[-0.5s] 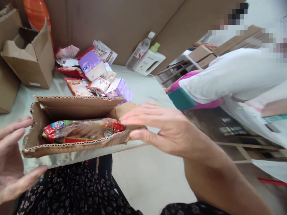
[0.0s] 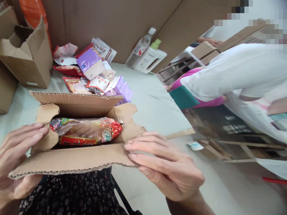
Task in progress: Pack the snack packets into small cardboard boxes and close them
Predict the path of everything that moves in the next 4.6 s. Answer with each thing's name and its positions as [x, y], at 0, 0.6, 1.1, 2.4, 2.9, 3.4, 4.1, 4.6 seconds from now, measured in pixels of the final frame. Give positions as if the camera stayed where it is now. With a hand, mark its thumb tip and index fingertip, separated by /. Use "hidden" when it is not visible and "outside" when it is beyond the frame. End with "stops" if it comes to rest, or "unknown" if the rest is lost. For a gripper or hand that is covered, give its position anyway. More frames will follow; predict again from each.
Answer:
taped cardboard box: [81, 134] [79, 131] [81, 126] [85, 131] [185, 110] [171, 67] [175, 65] [175, 65]
purple tissue pack: [119, 90] [119, 90] [119, 90] [119, 90] [119, 90] [119, 90] [119, 90] [117, 96]
right hand: [142, 164]/[130, 161] [128, 136]/[123, 126] [124, 123]/[118, 126] [108, 147]/[94, 132] [186, 123]/[190, 112] [170, 74]/[175, 68] [150, 84]/[161, 69] [115, 105]/[124, 89]

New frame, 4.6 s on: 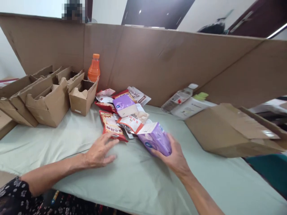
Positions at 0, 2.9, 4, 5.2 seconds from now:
purple tissue pack: [155, 139] [168, 124] [133, 153] [104, 147]
small cardboard box: [83, 97] [83, 97] [116, 159] [116, 160]
right hand: [150, 148]/[164, 133] [255, 124]/[170, 108] [147, 170]/[150, 130] [123, 159]/[123, 156]

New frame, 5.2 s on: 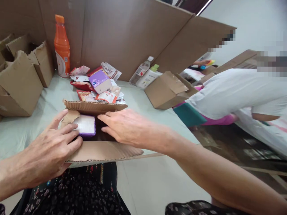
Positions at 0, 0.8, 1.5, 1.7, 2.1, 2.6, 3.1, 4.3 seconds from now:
purple tissue pack: [100, 81] [100, 81] [114, 98] [123, 107] [111, 121] [107, 121] [107, 121] hidden
small cardboard box: [99, 134] [101, 133] [103, 131] [101, 137] [102, 131] [98, 123] [98, 117] [139, 130]
left hand: [69, 151]/[81, 147] [73, 152]/[88, 139] [72, 149]/[86, 137] [74, 149]/[85, 137] [72, 149]/[81, 140] [70, 143]/[70, 121] [75, 122]/[72, 98] [105, 136]/[121, 124]
right hand: [104, 127]/[103, 126] [117, 90]/[111, 80] unknown

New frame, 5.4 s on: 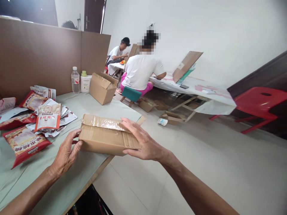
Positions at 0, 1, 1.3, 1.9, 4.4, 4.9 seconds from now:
small cardboard box: [108, 136] [100, 127] stops
red snack packet: [25, 143] [25, 143] [25, 143] [37, 148] [73, 156] [71, 166]
left hand: [81, 140]/[81, 130] [75, 193]/[87, 177] outside unknown

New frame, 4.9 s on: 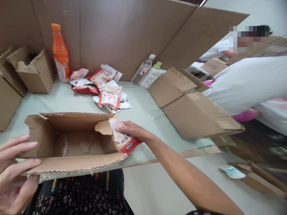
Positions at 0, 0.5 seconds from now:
red snack packet: [124, 137] [124, 69]
right hand: [115, 130]/[116, 130] [98, 121]/[108, 130]

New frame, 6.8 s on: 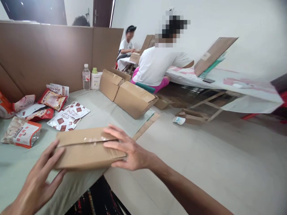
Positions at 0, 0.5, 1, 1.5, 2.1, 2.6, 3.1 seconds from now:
long cardboard box: [87, 148] [104, 96] [103, 89] stops
left hand: [58, 167]/[62, 148] [97, 130]/[99, 117] [94, 152]/[97, 146] [94, 153]/[97, 147] [93, 154]/[97, 148] [93, 155]/[97, 149] [101, 167]/[98, 159]
right hand: [111, 166]/[103, 145] [108, 103]/[110, 96] [110, 102]/[110, 95] [102, 108]/[100, 100] [127, 116]/[126, 113] [101, 105]/[99, 99] [97, 125]/[96, 122]

